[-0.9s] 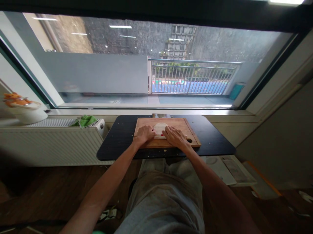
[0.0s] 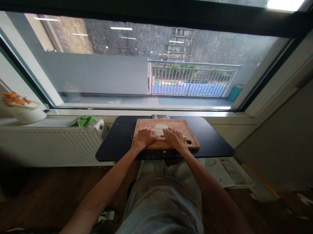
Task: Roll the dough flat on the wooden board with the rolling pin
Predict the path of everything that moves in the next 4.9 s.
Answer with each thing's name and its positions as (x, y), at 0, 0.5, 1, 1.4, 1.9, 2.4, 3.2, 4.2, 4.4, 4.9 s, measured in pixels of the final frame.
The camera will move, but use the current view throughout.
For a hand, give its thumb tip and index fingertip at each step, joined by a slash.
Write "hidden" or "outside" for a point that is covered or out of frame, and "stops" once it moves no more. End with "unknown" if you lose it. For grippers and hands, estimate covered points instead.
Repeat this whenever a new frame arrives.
rolling pin with red label: (159, 136) (161, 136) (161, 136) (162, 135) (161, 134) (161, 132) (161, 132) (161, 131) (162, 131) (161, 129)
left hand: (154, 130)/(151, 133) (153, 130)/(152, 133) (153, 129)/(151, 133) (153, 127)/(151, 131) (153, 127)/(151, 131) (154, 125)/(151, 129) (154, 124)/(151, 128) (161, 133)/(158, 131) (160, 131)/(159, 129) (160, 126)/(157, 127)
right hand: (164, 129)/(165, 133) (168, 132)/(169, 134) (169, 128)/(169, 133) (170, 127)/(171, 132) (168, 128)/(168, 132) (168, 126)/(169, 131) (163, 136)/(165, 131) (163, 133)/(164, 130) (164, 131)/(163, 127) (165, 128)/(162, 124)

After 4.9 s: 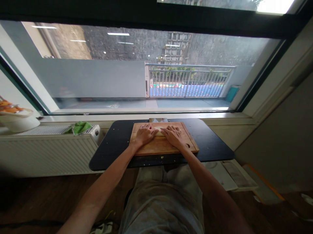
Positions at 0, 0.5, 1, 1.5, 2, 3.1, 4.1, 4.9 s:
rolling pin with red label: (158, 133) (159, 132) (159, 131) (159, 130) (160, 130) (160, 130) (160, 128) (161, 127)
left hand: (157, 130)/(154, 131) (157, 129)/(155, 129) (157, 131)/(158, 129) (156, 131)/(157, 127) (157, 132)/(157, 126) (156, 132)/(158, 126) (157, 129)/(157, 124) (158, 124)/(155, 125)
right hand: (162, 131)/(159, 127) (160, 134)/(157, 127) (163, 134)/(158, 126) (164, 132)/(160, 124) (167, 129)/(164, 127) (166, 129)/(166, 129) (166, 126)/(162, 125) (162, 131)/(162, 123)

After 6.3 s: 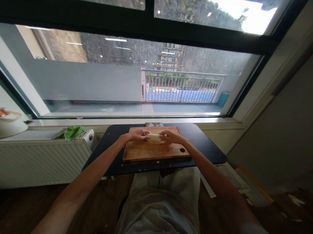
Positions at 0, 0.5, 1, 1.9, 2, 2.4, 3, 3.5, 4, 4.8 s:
rolling pin with red label: (154, 137) (154, 135) (154, 130) (154, 135) (155, 134) (154, 132) (153, 129) (153, 120) (154, 139) (155, 131)
left hand: (148, 138)/(150, 137) (144, 137)/(149, 135) (145, 135)/(146, 130) (143, 141)/(150, 134) (142, 139)/(150, 132) (144, 137)/(149, 129) (143, 134)/(145, 132) (143, 122)/(146, 119) (145, 141)/(147, 135) (146, 124)/(146, 118)
right hand: (158, 137)/(158, 139) (163, 138)/(158, 132) (165, 133)/(160, 126) (167, 139)/(158, 133) (169, 138)/(158, 132) (167, 133)/(161, 127) (164, 133)/(160, 128) (165, 123)/(162, 117) (163, 141)/(161, 135) (164, 125)/(164, 121)

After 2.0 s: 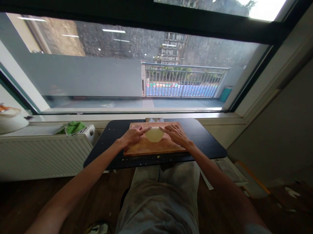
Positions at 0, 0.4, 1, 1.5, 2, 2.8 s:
rolling pin with red label: (155, 129) (155, 127) (154, 124) (154, 115) (154, 134) (155, 126)
left hand: (143, 134)/(150, 128) (144, 133)/(150, 125) (143, 129)/(146, 127) (143, 117)/(146, 115) (145, 137)/(147, 131) (146, 119)/(146, 113)
right hand: (170, 133)/(159, 127) (167, 129)/(161, 123) (164, 128)/(161, 123) (165, 118)/(163, 113) (163, 136)/(162, 130) (164, 120)/(164, 116)

